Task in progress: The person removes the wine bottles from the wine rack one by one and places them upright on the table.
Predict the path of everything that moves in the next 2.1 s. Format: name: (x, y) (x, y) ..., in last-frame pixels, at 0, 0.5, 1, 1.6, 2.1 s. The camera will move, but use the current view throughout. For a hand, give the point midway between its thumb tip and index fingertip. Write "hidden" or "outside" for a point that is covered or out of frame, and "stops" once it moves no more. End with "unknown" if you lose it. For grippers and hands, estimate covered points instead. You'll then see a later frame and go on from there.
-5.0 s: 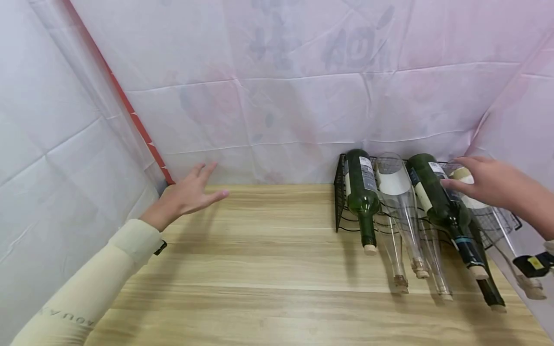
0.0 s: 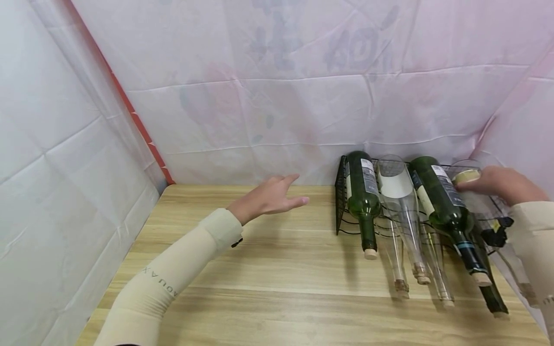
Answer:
clear glass wine bottle with yellow label: hidden hidden (491, 211) (496, 208) (494, 199)
left hand: (313, 187) (316, 187) (320, 188) (324, 188) (332, 189)

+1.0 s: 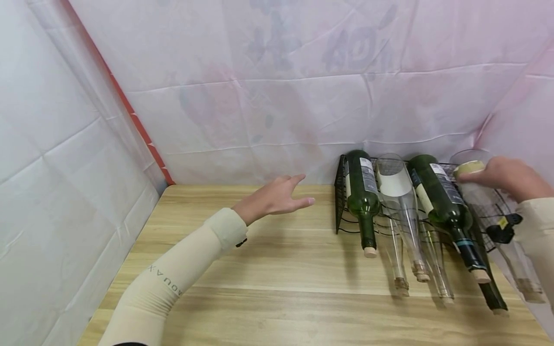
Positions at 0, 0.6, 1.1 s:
clear glass wine bottle with yellow label: (489, 209) (494, 205) (491, 197)
left hand: (320, 187) (324, 187) (331, 188)
right hand: (493, 182) (500, 175) (499, 165)

